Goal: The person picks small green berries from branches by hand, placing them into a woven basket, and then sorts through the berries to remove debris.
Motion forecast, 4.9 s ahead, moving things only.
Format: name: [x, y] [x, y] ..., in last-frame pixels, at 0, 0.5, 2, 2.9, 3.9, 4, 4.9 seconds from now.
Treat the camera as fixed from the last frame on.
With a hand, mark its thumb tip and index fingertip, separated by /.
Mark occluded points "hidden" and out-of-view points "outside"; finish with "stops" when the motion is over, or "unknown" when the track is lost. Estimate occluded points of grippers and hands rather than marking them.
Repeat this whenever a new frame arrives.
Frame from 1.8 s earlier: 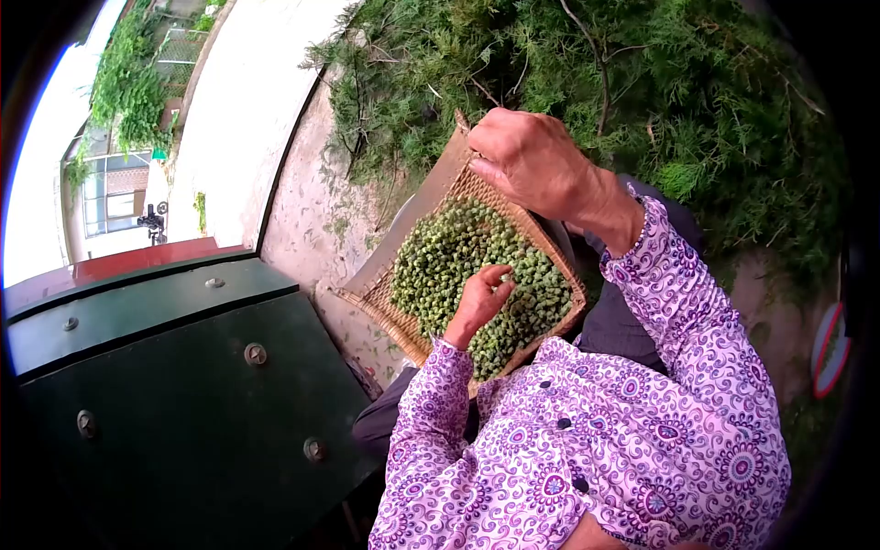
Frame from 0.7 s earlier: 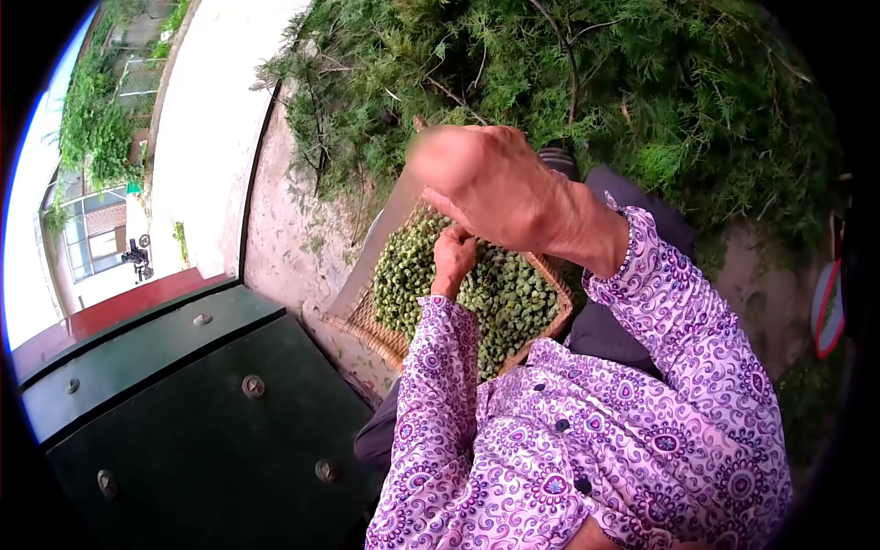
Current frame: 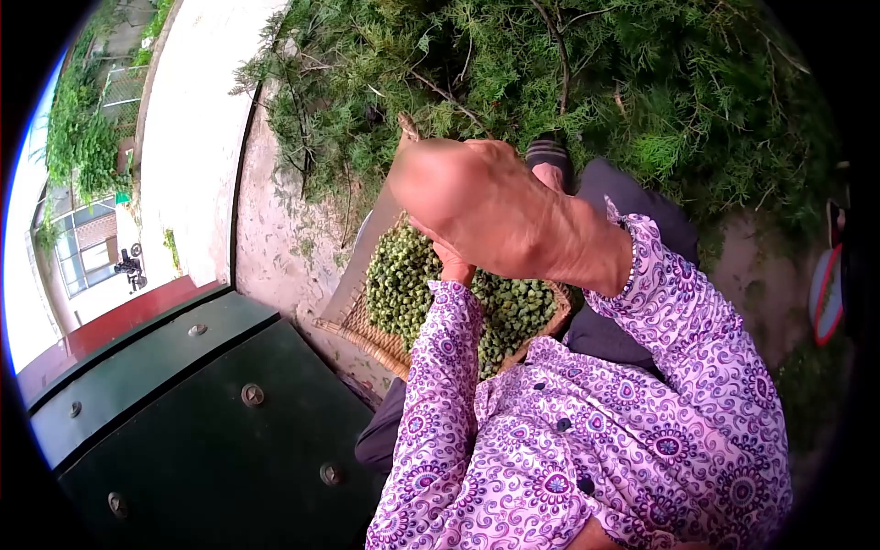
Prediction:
left hand: [479, 219]/[469, 212] [438, 243]/[437, 247] [470, 223]/[455, 216] [470, 263]/[453, 245] [468, 283]/[460, 275] [473, 268]/[460, 259] [416, 321]/[410, 318]
right hand: [425, 202]/[423, 196] [420, 204]/[424, 188] [434, 192]/[441, 184] [422, 182]/[441, 182] [424, 210]/[435, 216] [425, 207]/[434, 212] [457, 316]/[439, 312]

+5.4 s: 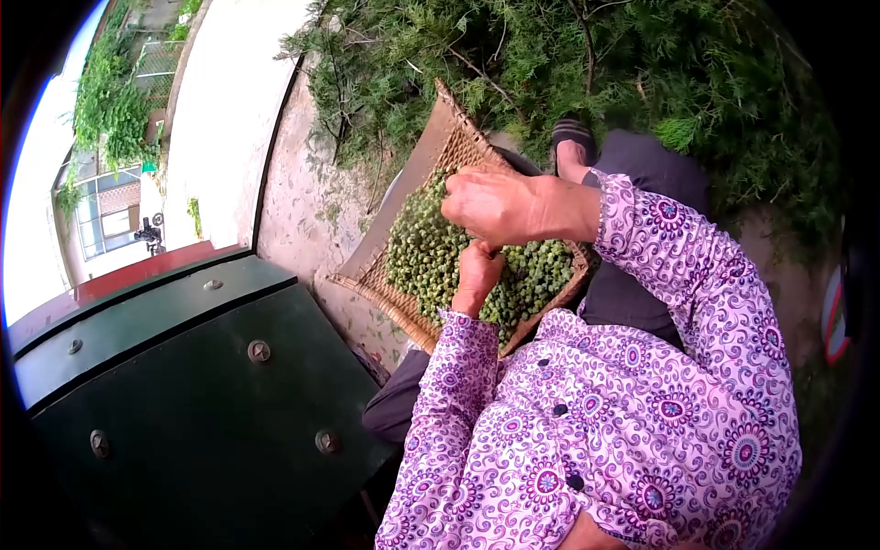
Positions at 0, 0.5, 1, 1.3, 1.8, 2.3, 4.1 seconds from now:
left hand: [498, 254]/[500, 247] [512, 224]/[505, 216] [465, 236]/[468, 239] [458, 251]/[457, 251] [505, 225]/[502, 219] [477, 238]/[479, 241] [472, 239]/[469, 243]
right hand: [476, 225]/[468, 216] [477, 222]/[472, 210] [479, 238]/[475, 234] [490, 229]/[485, 233] [481, 222]/[476, 216] [489, 231]/[480, 218] [451, 268]/[456, 246]

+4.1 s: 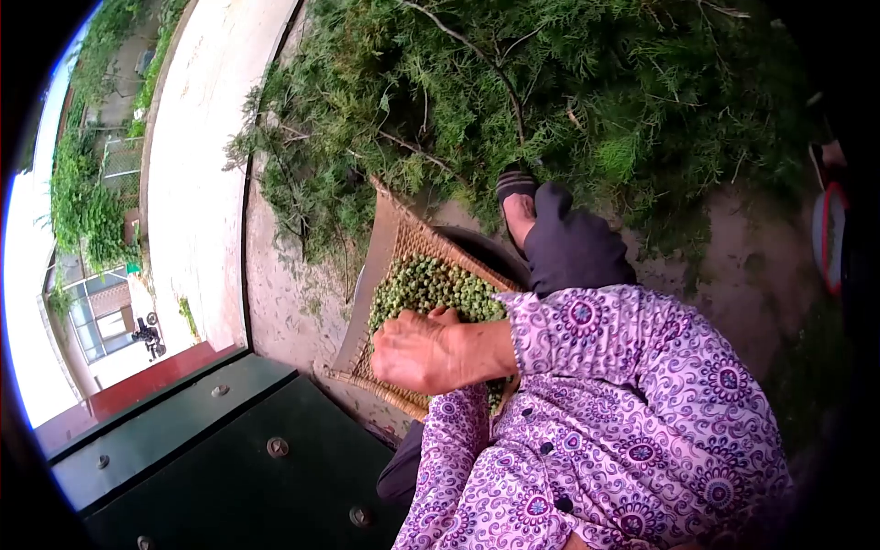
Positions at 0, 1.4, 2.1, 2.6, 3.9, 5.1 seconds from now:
pile of small green berries: [440, 309] [440, 309] [440, 309] [440, 309] [445, 331] [448, 334]
left hand: [444, 312]/[442, 316] [420, 406]/[418, 402] [355, 449]/[341, 447] [328, 419]/[306, 417] [329, 407]/[313, 399] [329, 416]/[314, 408]
right hand: [418, 365]/[416, 348] [430, 412]/[421, 394] [476, 380]/[462, 364] [460, 346]/[457, 333] [440, 362]/[427, 349] [423, 310]/[420, 309]

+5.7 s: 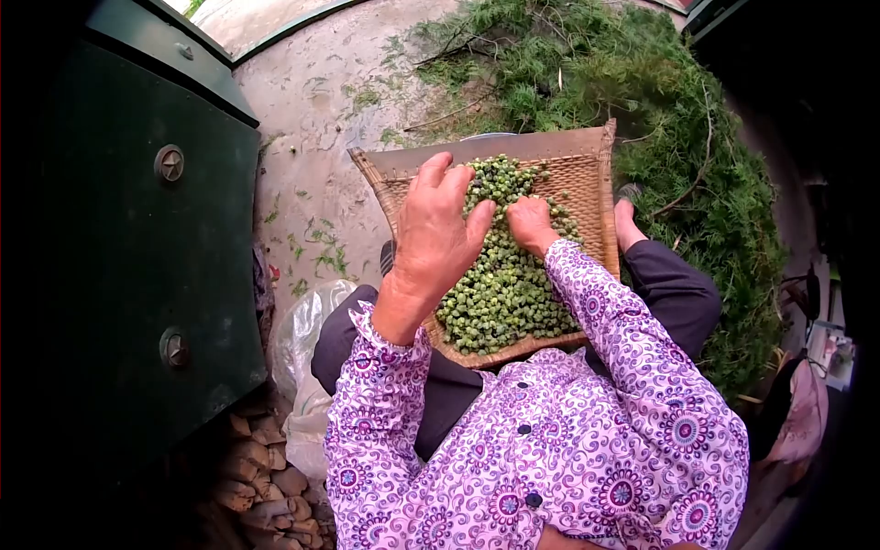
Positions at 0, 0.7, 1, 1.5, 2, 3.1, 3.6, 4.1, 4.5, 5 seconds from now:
small green sprig: hidden [545, 234] [556, 261] hidden hidden hidden hidden hidden hidden hidden
left hand: [484, 206]/[465, 171] [546, 251]/[534, 231] [558, 266]/[552, 249] [538, 276]/[540, 261] [537, 278]/[539, 244] [505, 303]/[504, 282] [545, 301]/[540, 297] [519, 298]/[518, 274] [513, 277]/[509, 255] [516, 282]/[511, 261]
right hand: [520, 221]/[519, 219] [554, 235]/[549, 233] [566, 253]/[561, 256] [700, 233]/[692, 231] [542, 267]/[536, 274] [555, 280]/[554, 283] [576, 274]/[571, 275] [613, 256]/[616, 251] [528, 281]/[525, 281] [558, 280]/[562, 282]

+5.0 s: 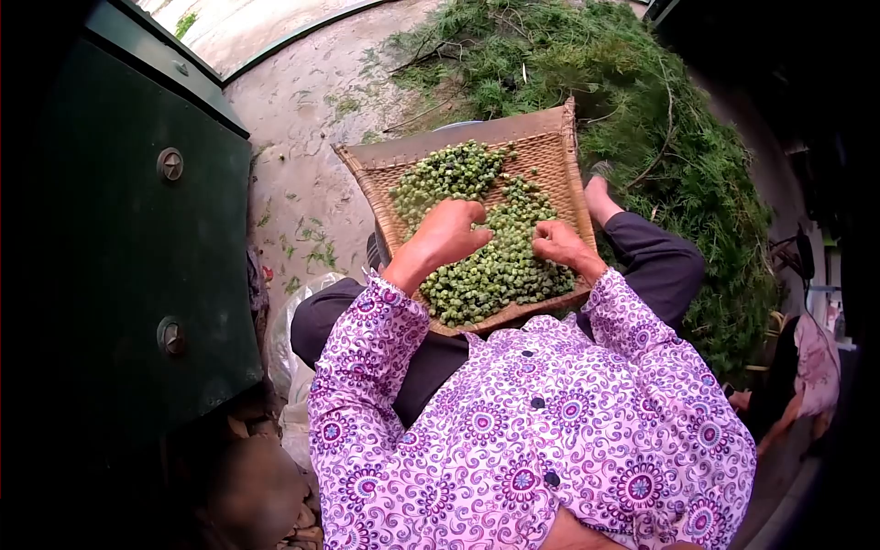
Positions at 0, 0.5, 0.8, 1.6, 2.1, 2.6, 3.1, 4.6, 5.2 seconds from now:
left hand: [486, 234]/[481, 218] [482, 229]/[476, 212] [477, 230]/[470, 213] [491, 248]/[491, 237] [465, 260]/[475, 244] [474, 252]/[473, 234] [478, 252]/[477, 235] [496, 239]/[495, 230] [464, 244]/[463, 225]
right hand: [533, 243]/[538, 245] [521, 239]/[512, 240] [485, 240]/[484, 235] [499, 237]/[496, 238] [600, 197]/[602, 198] [518, 243]/[513, 245] [528, 251]/[526, 246] [509, 223]/[505, 225] [486, 244]/[484, 246]

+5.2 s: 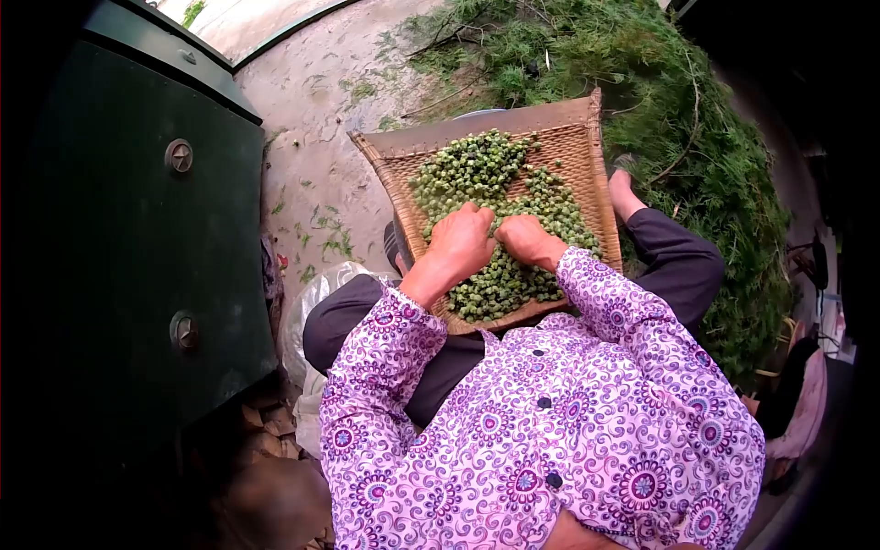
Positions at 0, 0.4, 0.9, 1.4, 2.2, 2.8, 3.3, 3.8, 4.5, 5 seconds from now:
left hand: [486, 242]/[485, 221] [491, 238]/[485, 225] [492, 234]/[484, 221] [526, 256]/[519, 242] [526, 272]/[527, 251] [521, 270]/[522, 252] [520, 269]/[519, 251] [509, 267]/[508, 253] [507, 264]/[504, 243] [537, 231]/[538, 225]
right hand: [508, 239]/[506, 241] [533, 237]/[534, 239] [508, 283]/[508, 282] [529, 249]/[529, 254] [597, 162]/[599, 155] [503, 205]/[506, 189] [573, 256]/[573, 249] [505, 205]/[507, 200] [508, 200]/[509, 199] [552, 225]/[553, 228]

